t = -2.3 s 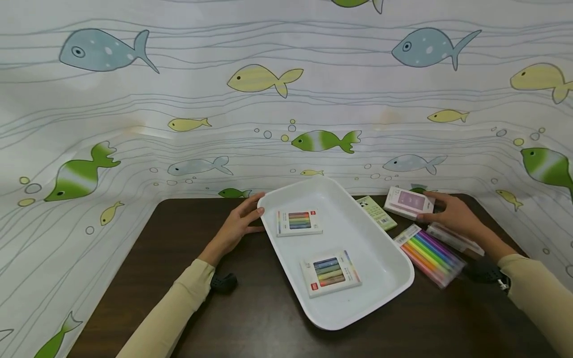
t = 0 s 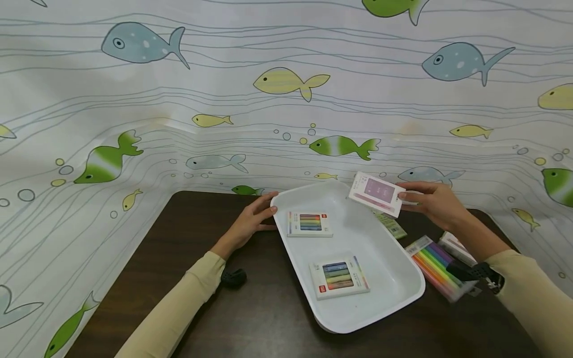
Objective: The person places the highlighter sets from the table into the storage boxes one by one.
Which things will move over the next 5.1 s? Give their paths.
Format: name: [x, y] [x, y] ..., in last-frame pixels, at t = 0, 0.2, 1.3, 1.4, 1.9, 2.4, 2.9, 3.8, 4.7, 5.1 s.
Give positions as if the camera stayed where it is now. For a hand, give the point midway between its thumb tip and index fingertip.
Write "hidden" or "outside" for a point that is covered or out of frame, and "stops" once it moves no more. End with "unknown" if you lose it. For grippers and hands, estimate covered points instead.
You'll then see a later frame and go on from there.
white highlighter box with purple label: [376, 194] [366, 193] [314, 219] [310, 218] [307, 224] stops
right hand: [395, 190] [385, 187] [326, 208] [322, 208] [329, 196] [353, 194] [371, 198] [372, 218] stops

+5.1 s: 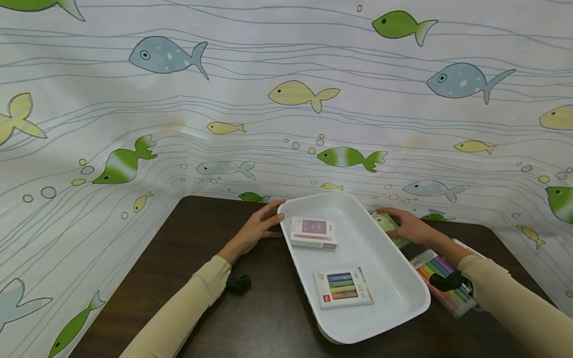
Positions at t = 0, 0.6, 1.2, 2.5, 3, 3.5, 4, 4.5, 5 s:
green panda highlighter box: [390, 230] [392, 231] [394, 229] [400, 216] [381, 221] [359, 237] [346, 264] [349, 283] [347, 298]
right hand: [376, 224] [380, 221] [384, 218] [394, 201] [374, 205] [350, 223] [332, 249] [332, 271] [340, 271]

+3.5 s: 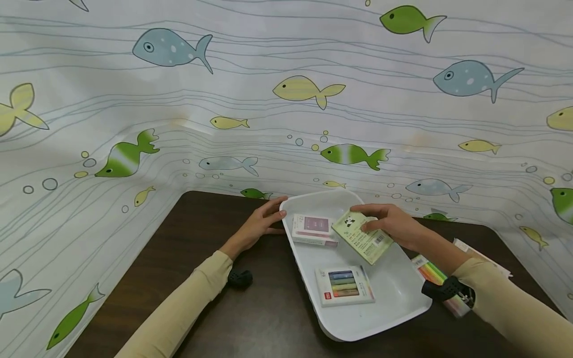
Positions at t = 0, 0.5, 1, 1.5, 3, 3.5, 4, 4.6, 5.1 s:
green panda highlighter box: [362, 236] [348, 262] [351, 281] [349, 295] stops
right hand: [353, 221] [334, 247] [335, 269] [343, 269] [365, 238] [384, 239] [408, 241] [424, 257] [427, 265]

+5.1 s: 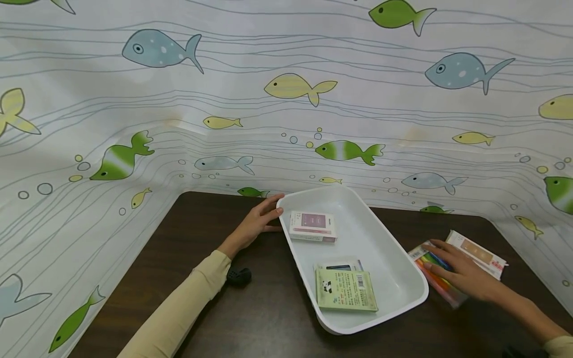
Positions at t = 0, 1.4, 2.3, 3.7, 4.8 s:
clear pack of rainbow highlighters: [441, 274] [445, 277] [453, 287] [465, 269] [377, 253]
right hand: [423, 258] [422, 262] [428, 263] [451, 236] [371, 227]

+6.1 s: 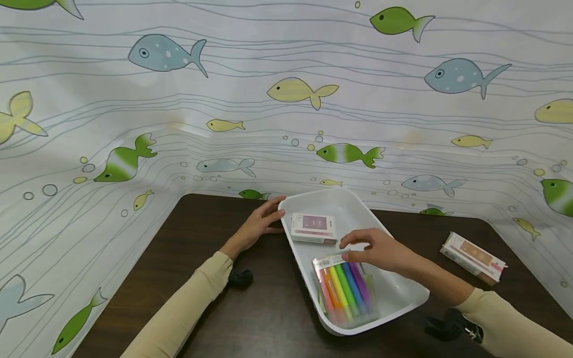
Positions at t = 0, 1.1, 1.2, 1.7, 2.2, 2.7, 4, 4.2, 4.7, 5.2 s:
right hand: [338, 252] [362, 243] [366, 240] [395, 229] [418, 232] [431, 237] [447, 242] [446, 243] [451, 243] [457, 246]

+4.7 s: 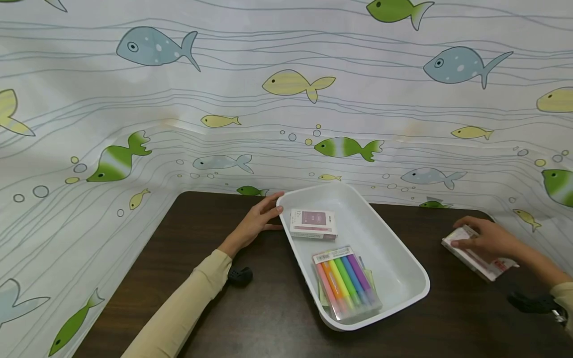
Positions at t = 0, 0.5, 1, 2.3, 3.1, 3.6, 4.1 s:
white highlighter box with orange-brown label: [479, 253] [481, 258] [480, 265] [458, 243] [432, 246] [413, 243] [395, 239]
right hand: [451, 237] [457, 239] [464, 243] [448, 218] [424, 221] [408, 220] [393, 217]

